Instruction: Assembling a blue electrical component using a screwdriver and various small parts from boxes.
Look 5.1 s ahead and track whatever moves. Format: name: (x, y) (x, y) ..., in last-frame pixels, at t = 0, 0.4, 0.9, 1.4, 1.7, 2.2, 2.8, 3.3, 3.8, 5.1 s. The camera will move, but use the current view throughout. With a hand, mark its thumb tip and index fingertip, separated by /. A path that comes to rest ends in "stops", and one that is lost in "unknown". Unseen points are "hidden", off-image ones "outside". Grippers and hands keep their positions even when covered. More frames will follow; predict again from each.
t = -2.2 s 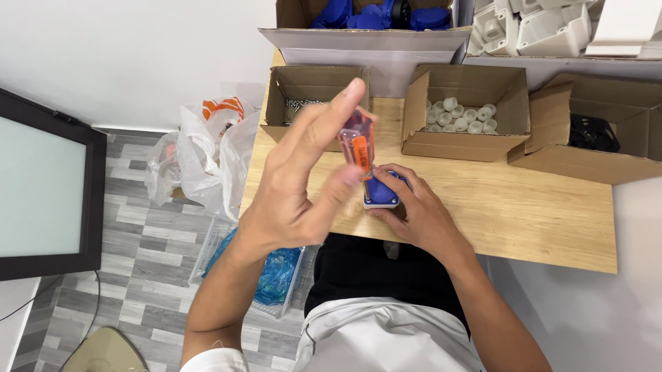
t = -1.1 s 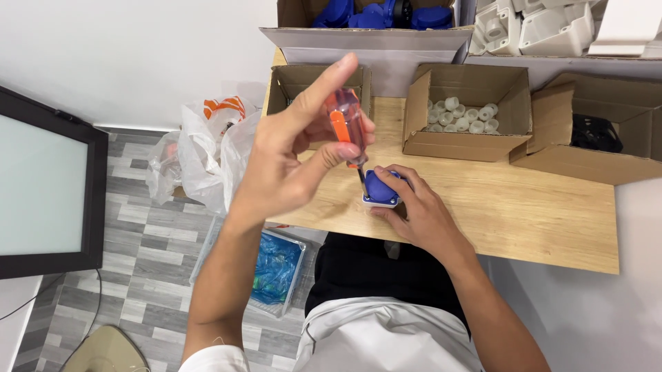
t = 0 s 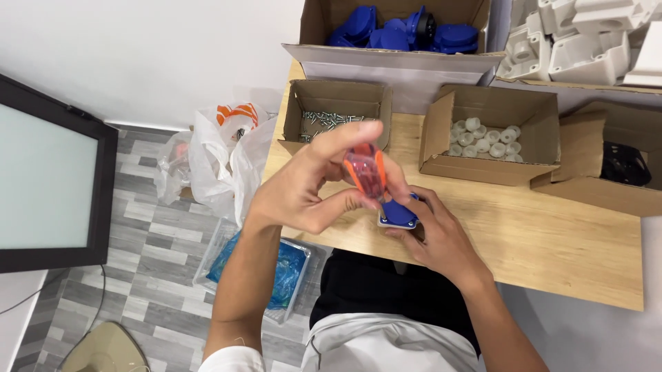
orange-handled screwdriver: (368, 178) (258, 81) (332, 74) (324, 79) (269, 142) (320, 226) (328, 240) (326, 243) (316, 255) (242, 227)
small silver screw: hidden hidden hidden hidden (390, 130) (451, 223) (454, 246) hidden hidden (373, 222)
left hand: (374, 195)/(369, 122) (307, 97)/(179, 30) (353, 85)/(310, 44) (348, 87)/(294, 50) (286, 134)/(181, 140) (322, 225)/(238, 223) (331, 241)/(251, 230) (329, 241)/(249, 229) (320, 256)/(245, 242) (253, 216)/(144, 225)
right hand: (391, 232)/(398, 197) (389, 233)/(395, 194) (389, 233)/(395, 194) (390, 234)/(395, 194) (388, 237)/(396, 193) (434, 238)/(454, 210) (442, 246)/(448, 238) (437, 251)/(439, 245) (426, 267)/(432, 255) (402, 240)/(397, 203)

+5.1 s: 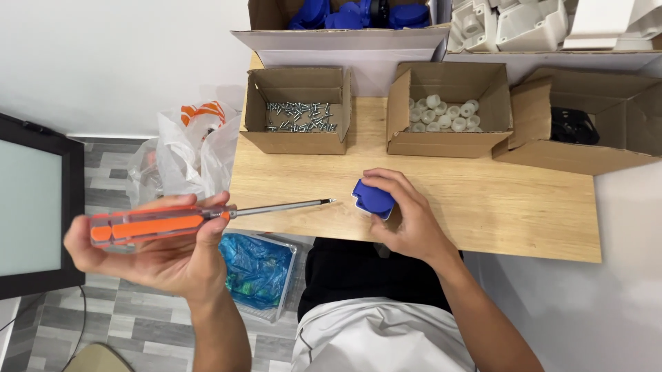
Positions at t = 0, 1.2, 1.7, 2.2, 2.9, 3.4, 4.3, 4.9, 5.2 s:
orange-handled screwdriver: (202, 217) (323, 173) (335, 169) (339, 182) (335, 171) (333, 174) (327, 165) (332, 158) (334, 159)
small silver screw: (335, 200) (361, 199) (363, 197) (364, 196) (364, 195) (365, 198) stops
left hand: (213, 206)/(92, 222) (350, 220)/(289, 139) (308, 148)/(335, 139) (340, 185)/(342, 157) (312, 166)/(333, 135) (309, 172)/(331, 144) (339, 178)/(323, 133) (328, 158)/(325, 105) (330, 154)/(322, 110)

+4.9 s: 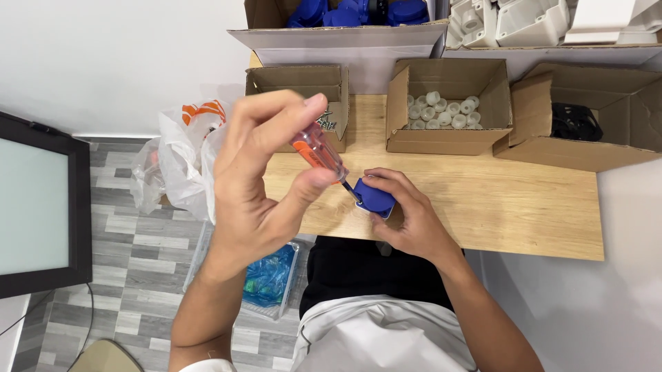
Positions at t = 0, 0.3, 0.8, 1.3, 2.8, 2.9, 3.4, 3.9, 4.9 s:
orange-handled screwdriver: (325, 160) (326, 162) (328, 159) (335, 161) (339, 163) (337, 158) (341, 165) stops
left hand: (320, 161)/(317, 107) (323, 156)/(314, 112) (350, 164)/(329, 118) (354, 175)/(334, 115) (359, 181)/(335, 115) (361, 171)/(335, 116) (359, 188)/(333, 114) (337, 175)/(339, 119) (354, 180)/(342, 123)

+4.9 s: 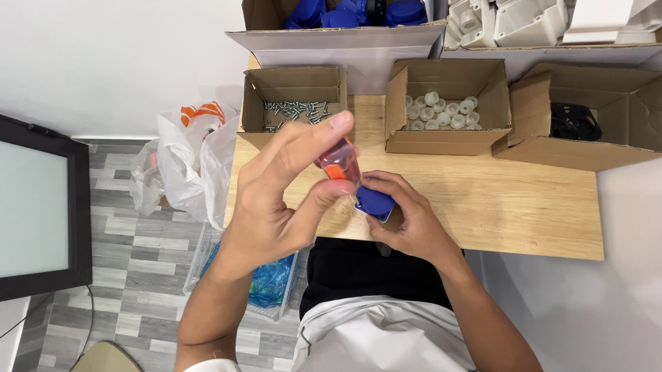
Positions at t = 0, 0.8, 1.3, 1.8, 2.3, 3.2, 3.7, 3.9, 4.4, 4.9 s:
orange-handled screwdriver: (341, 167) (333, 163) (334, 163) (360, 160) (358, 151) (266, 55) (279, 63) (269, 70) (207, 155) (280, 191)
small silver screw: hidden hidden hidden hidden hidden hidden hidden hidden (358, 131) (400, 180)
left hand: (352, 181)/(340, 124) (338, 171)/(325, 111) (358, 173)/(336, 116) (356, 152)/(386, 122) (366, 170)/(374, 91) (287, 66)/(238, 25) (297, 74)/(263, 37) (290, 77)/(241, 43) (221, 152)/(99, 157) (284, 194)/(202, 190)
right hand: (368, 219)/(362, 183) (367, 218)/(361, 182) (368, 219)/(361, 183) (366, 219)/(362, 180) (366, 218)/(361, 179) (363, 218)/(359, 179) (362, 218)/(358, 179) (362, 217)/(358, 180) (367, 213)/(373, 170) (393, 196)/(398, 179)

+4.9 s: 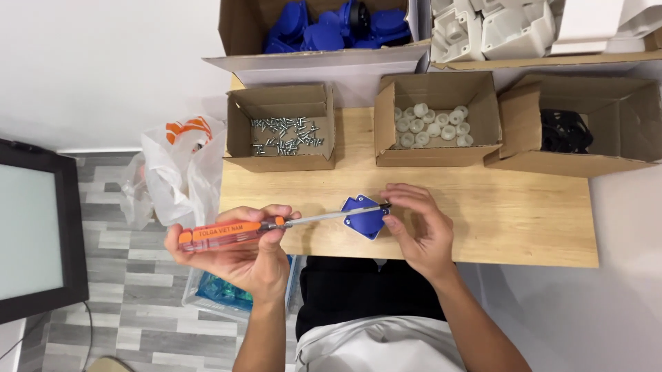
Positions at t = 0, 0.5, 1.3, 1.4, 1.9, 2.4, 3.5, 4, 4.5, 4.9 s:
orange-handled screwdriver: (269, 224) (273, 236) (271, 246) (269, 244) (265, 261) (292, 274) (368, 294) (381, 254) (390, 270) (408, 316)
small silver screw: (391, 206) (398, 218) (396, 222) (395, 223) (393, 234) (372, 240) (397, 242) (393, 242) (394, 242) hidden
left hand: (273, 227)/(187, 230) (272, 238)/(194, 236) (271, 246)/(189, 247) (271, 247)/(191, 248) (281, 262)/(170, 274) (303, 280)/(255, 284) (369, 303)/(391, 268) (390, 325)/(395, 268) (415, 334)/(415, 290) (391, 299)/(443, 298)
right hand: (385, 219)/(389, 202) (391, 223)/(398, 215) (384, 228)/(397, 222) (382, 230)/(396, 224) (368, 250)/(387, 214) (360, 243)/(360, 202) (362, 238)/(359, 203) (360, 244)/(359, 203) (364, 247)/(361, 204) (371, 239)/(360, 205)

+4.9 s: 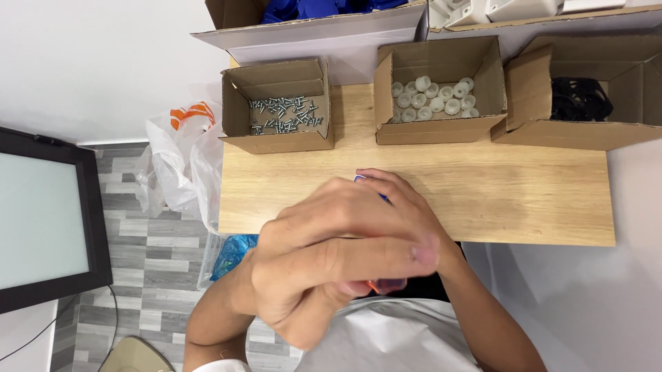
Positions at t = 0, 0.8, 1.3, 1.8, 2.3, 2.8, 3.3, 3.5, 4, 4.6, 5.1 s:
orange-handled screwdriver: (381, 284) (378, 262) (364, 250) (365, 251) (363, 223) (357, 244) (352, 233) (355, 250) (359, 240) (370, 226) (374, 237)
left hand: (363, 267)/(421, 267) (405, 306)/(411, 257) (398, 306)/(397, 241) (360, 263)/(398, 219) (344, 225)/(397, 237) (365, 241)/(375, 228) (392, 262)/(379, 220) (350, 234)/(368, 224) (379, 242)/(370, 200) (373, 225)/(388, 191) (396, 253)/(388, 196)

